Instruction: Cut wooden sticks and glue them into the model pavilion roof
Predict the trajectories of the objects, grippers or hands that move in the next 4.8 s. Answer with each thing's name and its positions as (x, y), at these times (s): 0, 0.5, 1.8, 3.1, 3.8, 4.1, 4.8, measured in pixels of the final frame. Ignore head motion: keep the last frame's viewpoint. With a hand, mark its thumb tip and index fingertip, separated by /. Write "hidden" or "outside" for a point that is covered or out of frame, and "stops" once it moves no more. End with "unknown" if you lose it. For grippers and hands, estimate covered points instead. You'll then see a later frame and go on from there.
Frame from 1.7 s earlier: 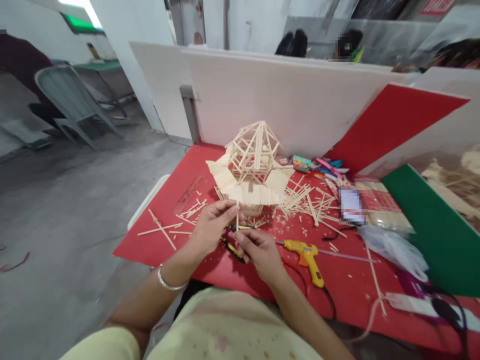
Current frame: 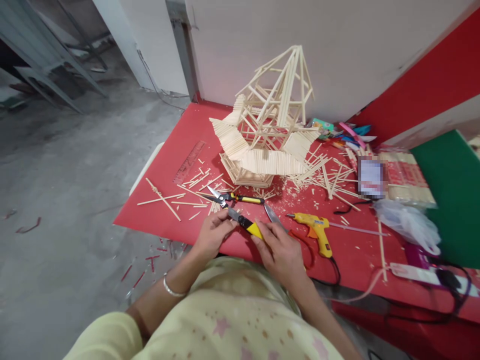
short wooden stick: (227, 218) (229, 221) (229, 224) (233, 223) (241, 204) (260, 176) (280, 110)
yellow utility knife: (253, 229) (254, 232) (257, 235) (264, 230) (273, 226) (277, 224) (277, 224)
left hand: (238, 219)/(239, 220) (238, 220)/(240, 223) (237, 224)/(238, 231) (236, 222)/(236, 221) (244, 188)/(245, 190) (259, 149)/(255, 156) (293, 86)/(270, 74)
right hand: (256, 239)/(256, 220) (258, 243)/(257, 224) (262, 247)/(257, 228) (263, 238)/(265, 221) (242, 223)/(237, 230) (261, 191)/(253, 200) (276, 123)/(267, 140)

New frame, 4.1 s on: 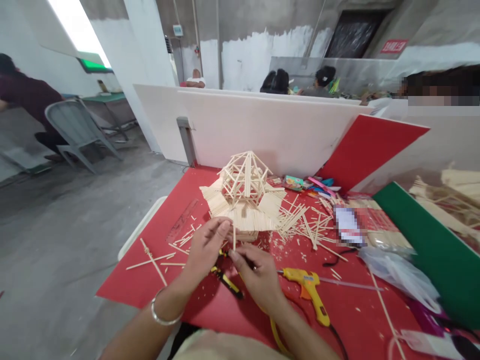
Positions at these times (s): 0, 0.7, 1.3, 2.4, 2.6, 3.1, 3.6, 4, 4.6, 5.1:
short wooden stick: (234, 237) (243, 188) (244, 184) stops
left hand: (227, 220)/(227, 223) (248, 175)/(234, 168) (251, 170)/(235, 165) (250, 173)/(237, 167) stops
right hand: (234, 251)/(230, 260) (240, 198)/(238, 208) (243, 198)/(241, 203) stops

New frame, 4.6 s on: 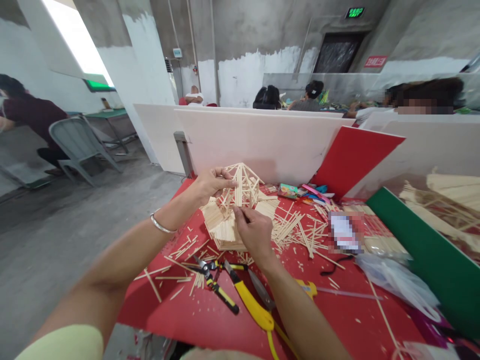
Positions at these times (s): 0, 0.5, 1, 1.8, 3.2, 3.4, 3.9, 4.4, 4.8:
short wooden stick: (235, 196) (236, 195) (236, 195) (235, 196) (203, 298) (205, 296) (209, 300) (210, 300) (209, 316)
yellow utility knife: (247, 296) (247, 296) (247, 296) (247, 296) (237, 288) (237, 287) (234, 312) (235, 312) (233, 328)
left hand: (241, 184)/(229, 180) (240, 183)/(230, 179) (241, 184)/(230, 180) (239, 184)/(230, 181) (205, 289)/(210, 292) (208, 289)/(213, 288) (219, 298)/(219, 309) (219, 300)/(219, 311) (213, 316)/(214, 330)
right hand: (236, 209)/(234, 211) (236, 210)/(236, 210) (237, 210)/(236, 211) (234, 206)/(237, 213) (241, 299)/(245, 285) (244, 300)/(246, 285) (238, 331)/(237, 302) (240, 331)/(238, 302) (239, 348)/(237, 313)

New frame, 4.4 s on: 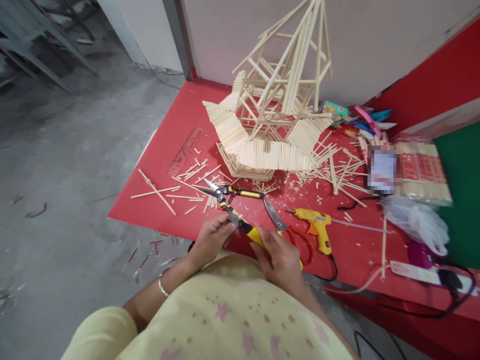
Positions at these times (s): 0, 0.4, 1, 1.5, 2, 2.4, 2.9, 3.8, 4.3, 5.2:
short wooden stick: (227, 222) (227, 234) (184, 250) (219, 212) (263, 153) (282, 92) (288, 84) (288, 84) stops
yellow utility knife: (253, 234) (251, 245) (291, 243) (249, 204) (254, 206) stops
left hand: (237, 223)/(236, 231) (232, 236)/(232, 245) (201, 241)/(204, 243) (222, 201)/(224, 201) (237, 94)/(233, 96) (303, 45)/(283, 32) (312, 49)/(290, 34) (302, 51)/(288, 34) (302, 52)/(286, 36) (300, 57)/(284, 45)
right hand: (256, 246)/(256, 225) (253, 256)/(257, 236) (275, 253)/(284, 233) (247, 216)/(247, 203) (259, 168)/(251, 178) (278, 108)/(264, 132) (285, 103)/(269, 127) (283, 106)/(273, 121) stops

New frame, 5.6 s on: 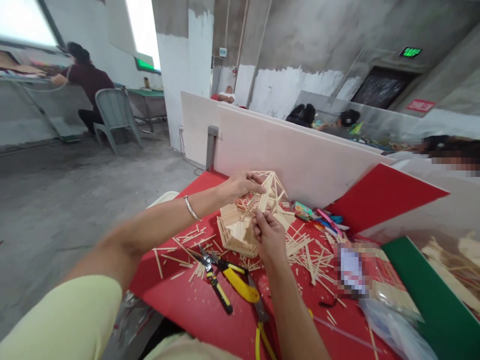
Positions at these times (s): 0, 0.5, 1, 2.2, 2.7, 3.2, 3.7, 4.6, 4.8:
short wooden stick: (262, 201) (260, 201) (255, 206) (220, 285) (232, 294) (227, 295) (227, 294) (261, 214) (261, 203)
yellow-handled scissors: (260, 318) (260, 318) (260, 318) (271, 330) (257, 334) (250, 331) (252, 328) (255, 306) (255, 306)
left hand: (268, 191)/(262, 184) (267, 191)/(262, 184) (259, 193)/(256, 185) (227, 284)/(226, 291) (234, 296)/(235, 302) (234, 300)/(236, 303) (232, 294)/(233, 296) (250, 194)/(244, 190) (265, 190)/(257, 181)
right hand: (257, 211)/(257, 217) (256, 211)/(256, 211) (253, 218)/(251, 222) (276, 353)/(286, 321) (253, 351)/(259, 318) (243, 351)/(250, 315) (252, 339)/(257, 315) (256, 227)/(249, 237) (256, 213)/(249, 223)

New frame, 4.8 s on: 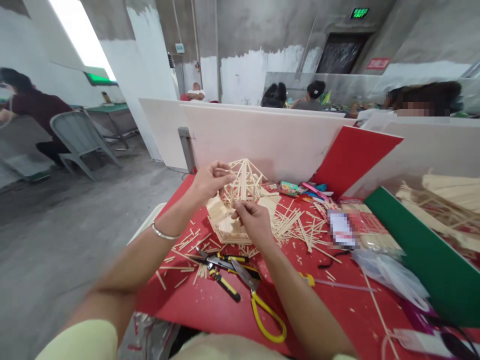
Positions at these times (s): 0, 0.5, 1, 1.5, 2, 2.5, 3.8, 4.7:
right hand: (235, 202)/(232, 213) (237, 199)/(234, 208) (238, 198)/(235, 208) (239, 201)/(236, 204) (240, 201)/(238, 208) stops

